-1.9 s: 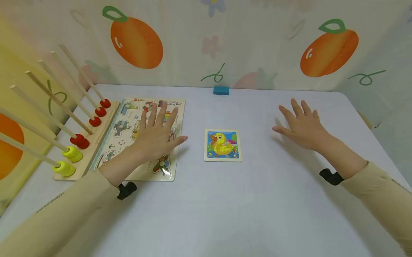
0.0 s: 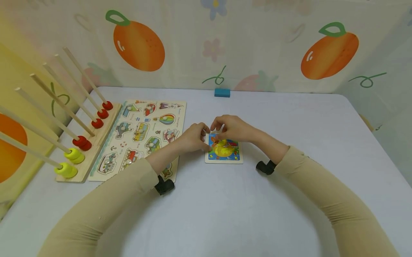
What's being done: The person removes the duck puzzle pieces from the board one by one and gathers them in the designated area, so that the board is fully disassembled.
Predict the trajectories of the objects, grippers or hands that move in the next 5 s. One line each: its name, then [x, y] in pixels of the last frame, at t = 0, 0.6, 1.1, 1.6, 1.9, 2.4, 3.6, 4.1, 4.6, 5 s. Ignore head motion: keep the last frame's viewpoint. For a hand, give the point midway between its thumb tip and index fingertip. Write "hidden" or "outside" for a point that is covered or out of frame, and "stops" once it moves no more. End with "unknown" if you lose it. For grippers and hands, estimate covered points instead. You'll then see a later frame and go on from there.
blue puzzle piece with orange duck beak: [213, 138] [213, 138] [213, 138] [213, 138] [213, 138] [213, 138] [213, 138] [213, 137] [215, 135] [225, 130]
right hand: [210, 134] [209, 137] [207, 137] [207, 137] [208, 137] [207, 137] [207, 137] [207, 136] [212, 132] [222, 126]

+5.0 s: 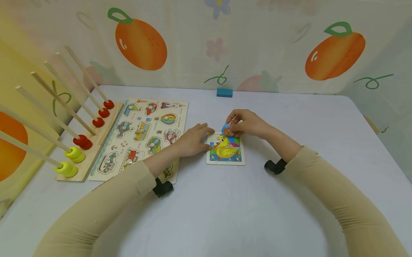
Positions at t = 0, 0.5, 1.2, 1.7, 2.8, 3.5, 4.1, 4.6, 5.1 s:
blue puzzle piece with orange duck beak: [227, 131] [244, 119] [251, 114] [255, 115] stops
right hand: [224, 126] [242, 116] [249, 112] [253, 111] [252, 113] [250, 108] [236, 116] [224, 131] [220, 140]

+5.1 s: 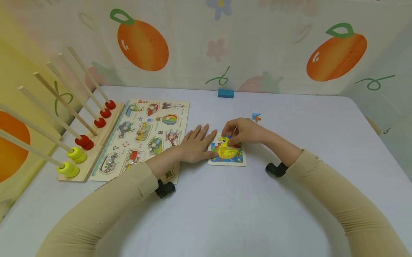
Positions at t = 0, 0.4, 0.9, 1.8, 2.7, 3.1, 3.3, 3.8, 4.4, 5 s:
puzzle piece with yellow duck head: [225, 141] [225, 141] [225, 141] [225, 141] [225, 140] [225, 139] [224, 139] [224, 138] [228, 133] [245, 121]
right hand: [222, 141] [220, 142] [219, 142] [219, 142] [219, 142] [219, 140] [221, 137] [222, 135] [224, 128] [242, 117]

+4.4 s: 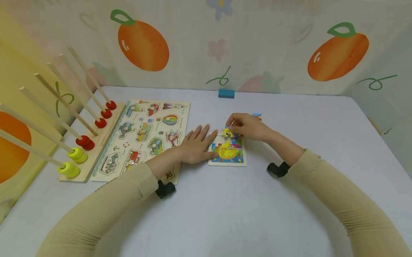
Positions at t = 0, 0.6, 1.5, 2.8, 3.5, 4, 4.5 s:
puzzle piece with yellow duck head: [229, 133] [245, 121] [272, 110] [272, 112] [273, 115] stops
right hand: [225, 129] [242, 117] [267, 108] [269, 112] [271, 113] [270, 115] [269, 104]

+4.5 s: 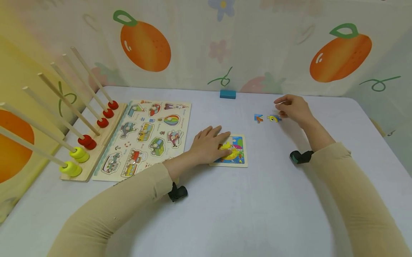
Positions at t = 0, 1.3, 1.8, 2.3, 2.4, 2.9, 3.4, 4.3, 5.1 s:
blue puzzle piece with green and pink patches: [238, 141] [238, 141] [237, 143] [238, 142] [238, 142] [238, 140] [238, 140] [253, 126] [278, 116]
right hand: [270, 105] [231, 144] [231, 146] [231, 146] [231, 146] [231, 144] [230, 142] [246, 126] [272, 112]

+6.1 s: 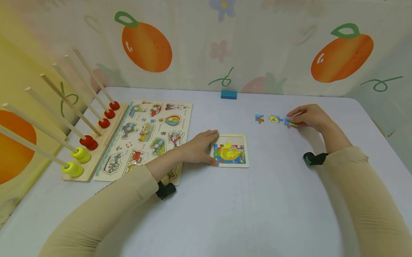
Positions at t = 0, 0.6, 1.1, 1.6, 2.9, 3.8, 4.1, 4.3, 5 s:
right hand: [283, 118] [284, 118] [286, 113] [274, 110] [226, 133] [219, 148] stops

